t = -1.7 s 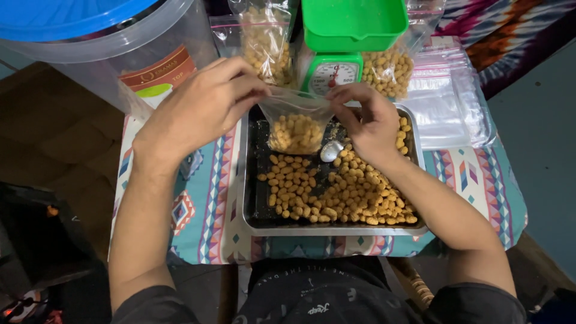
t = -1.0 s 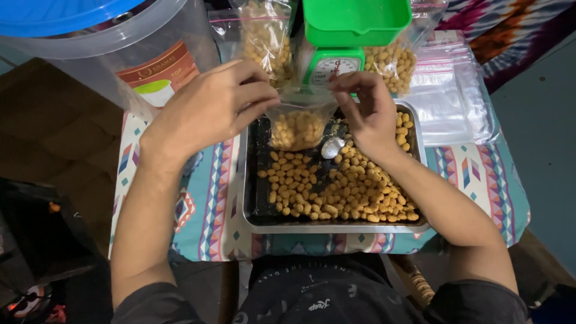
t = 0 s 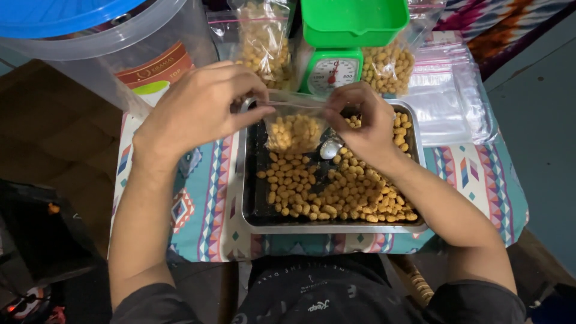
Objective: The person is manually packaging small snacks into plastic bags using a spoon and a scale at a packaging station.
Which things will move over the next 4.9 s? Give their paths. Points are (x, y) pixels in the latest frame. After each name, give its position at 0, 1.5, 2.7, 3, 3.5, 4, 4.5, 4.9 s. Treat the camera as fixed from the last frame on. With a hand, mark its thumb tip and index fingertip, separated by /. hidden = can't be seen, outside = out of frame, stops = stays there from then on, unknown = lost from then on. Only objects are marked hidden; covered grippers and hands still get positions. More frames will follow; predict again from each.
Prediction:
left hand: (272, 113)/(264, 101) (257, 99)/(255, 89) (247, 86)/(251, 87) (254, 95)/(253, 86) (258, 88)/(253, 89) (261, 93)/(262, 91) (252, 96)/(244, 92) (256, 102)/(253, 89)
right hand: (325, 111)/(334, 106) (332, 99)/(341, 92) (330, 106)/(324, 111) (331, 103)/(327, 106) (329, 104)/(326, 108) (327, 107)/(324, 107) (326, 107)/(323, 104) (318, 115)/(320, 107)

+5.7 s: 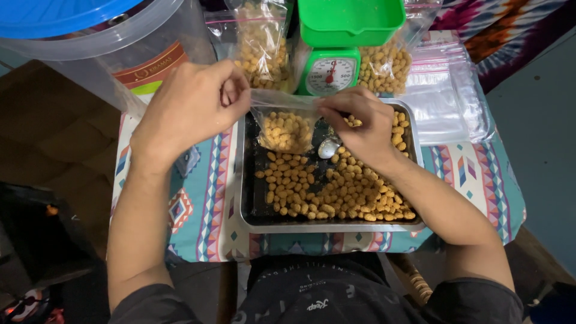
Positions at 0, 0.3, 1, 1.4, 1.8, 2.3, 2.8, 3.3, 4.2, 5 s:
left hand: (247, 94)/(242, 95) (252, 96)/(249, 94) (252, 96)/(248, 92) (246, 86)/(248, 74) (254, 95)/(256, 84) (251, 89)/(258, 77) (262, 103)/(268, 84) (263, 103)/(268, 85) (250, 97)/(249, 93) (259, 101)/(255, 96)
right hand: (320, 109)/(320, 102) (321, 113)/(320, 105) (322, 105)/(326, 104) (330, 101)/(331, 99) (331, 95)/(332, 95) (328, 102)/(327, 101) (326, 102)/(330, 100) (326, 96)/(328, 87) (325, 99)/(325, 101) (324, 103)/(327, 105)

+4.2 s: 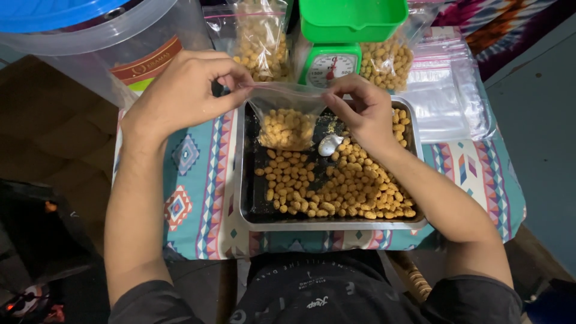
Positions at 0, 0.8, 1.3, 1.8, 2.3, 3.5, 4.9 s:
clear zip bag of snacks: (287, 117) (287, 119) (287, 121) (292, 116) (293, 118) (309, 125) (322, 110)
left hand: (250, 93)/(249, 89) (258, 97)/(254, 92) (267, 103)/(261, 90) (259, 97)/(252, 88) (290, 103)/(288, 98) (307, 97)/(308, 92) (335, 160)/(322, 111)
right hand: (325, 95)/(326, 97) (325, 100)/(327, 101) (324, 99)/(325, 100) (330, 91)/(327, 94) (320, 102)/(315, 98) (315, 102)/(317, 94) (333, 88)/(324, 113)

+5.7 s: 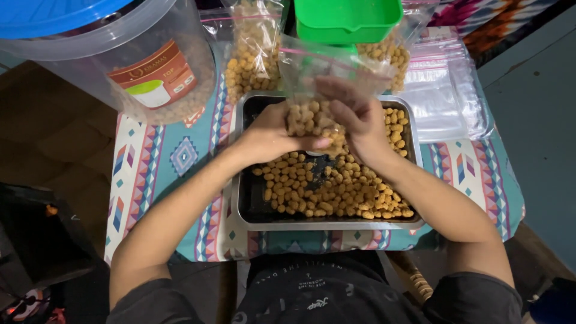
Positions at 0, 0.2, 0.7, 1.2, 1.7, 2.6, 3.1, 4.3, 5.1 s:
left hand: (329, 151)/(317, 115) (330, 154)/(321, 121) (324, 148)/(309, 109) (327, 143)/(311, 107) (328, 153)/(319, 112) (332, 155)/(324, 120) (330, 151)/(322, 116) (316, 133)/(318, 129) (326, 148)/(312, 104)
right hand: (323, 93)/(308, 85) (329, 83)/(303, 94) (329, 84)/(309, 87) (336, 84)/(318, 102) (342, 85)/(331, 118) (339, 75)/(321, 107) (340, 75)/(312, 90) (343, 74)/(311, 88) (316, 103)/(312, 88)

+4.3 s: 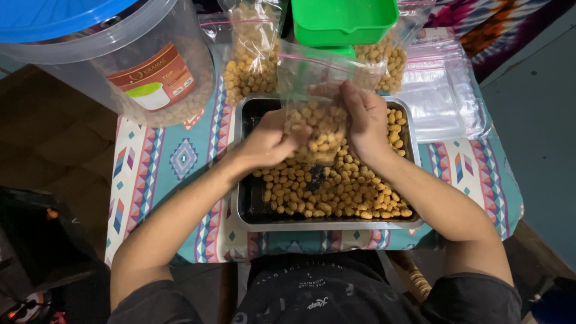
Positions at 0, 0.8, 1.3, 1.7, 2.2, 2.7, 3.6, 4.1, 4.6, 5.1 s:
clear zip bag of snacks: (320, 104) (311, 96) (302, 88) (299, 87) (320, 98) (307, 91) (308, 90) (306, 88) (306, 89) (309, 95)
left hand: (313, 134)/(316, 129) (324, 148)/(309, 105) (322, 132)/(300, 88) (320, 129)/(298, 87) (327, 145)/(306, 107) (319, 139)/(298, 97) (319, 139)/(298, 100) (316, 135)/(296, 100) (316, 135)/(299, 96) (317, 141)/(302, 100)
right hand: (339, 75)/(308, 89) (313, 104)/(309, 89) (365, 85)/(340, 62) (344, 83)/(336, 67) (372, 67)/(351, 78) (367, 76)/(358, 56) (412, 199)/(338, 207) (419, 192)/(349, 193) (423, 258)/(320, 255) (341, 90)/(357, 50)

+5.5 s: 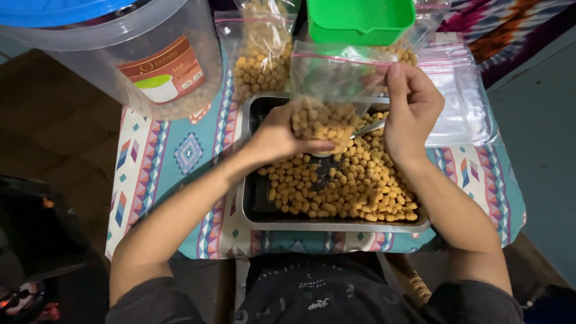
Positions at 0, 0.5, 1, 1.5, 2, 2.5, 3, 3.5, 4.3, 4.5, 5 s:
clear zip bag of snacks: (331, 101) (331, 103) (481, 47) (416, 57) (405, 62) (402, 61) (398, 65) (393, 65) stops
stack of empty clear zip bags: (455, 99) (455, 99) (455, 99) (455, 99) (455, 99) (455, 99) (455, 99) (455, 99) (443, 78) (442, 84) (444, 83)
left hand: (336, 152)/(320, 116) (336, 156)/(321, 112) (322, 116)/(316, 88) (241, 53)/(231, 49) (299, 104)/(298, 87) (289, 106)/(295, 94) (291, 102)/(299, 93) (274, 62)/(258, 68) (274, 75)/(228, 43) (278, 81)/(235, 40) (274, 80)/(245, 58)
right hand: (391, 63)/(375, 66) (367, 85)/(350, 90) outside (472, 32)/(451, 38) (426, 52)/(434, 41) (427, 51)/(432, 49) (420, 50)/(425, 54) (421, 48)/(426, 50) (452, 40)/(445, 41) (432, 68)/(432, 63) (460, 66)/(460, 63)

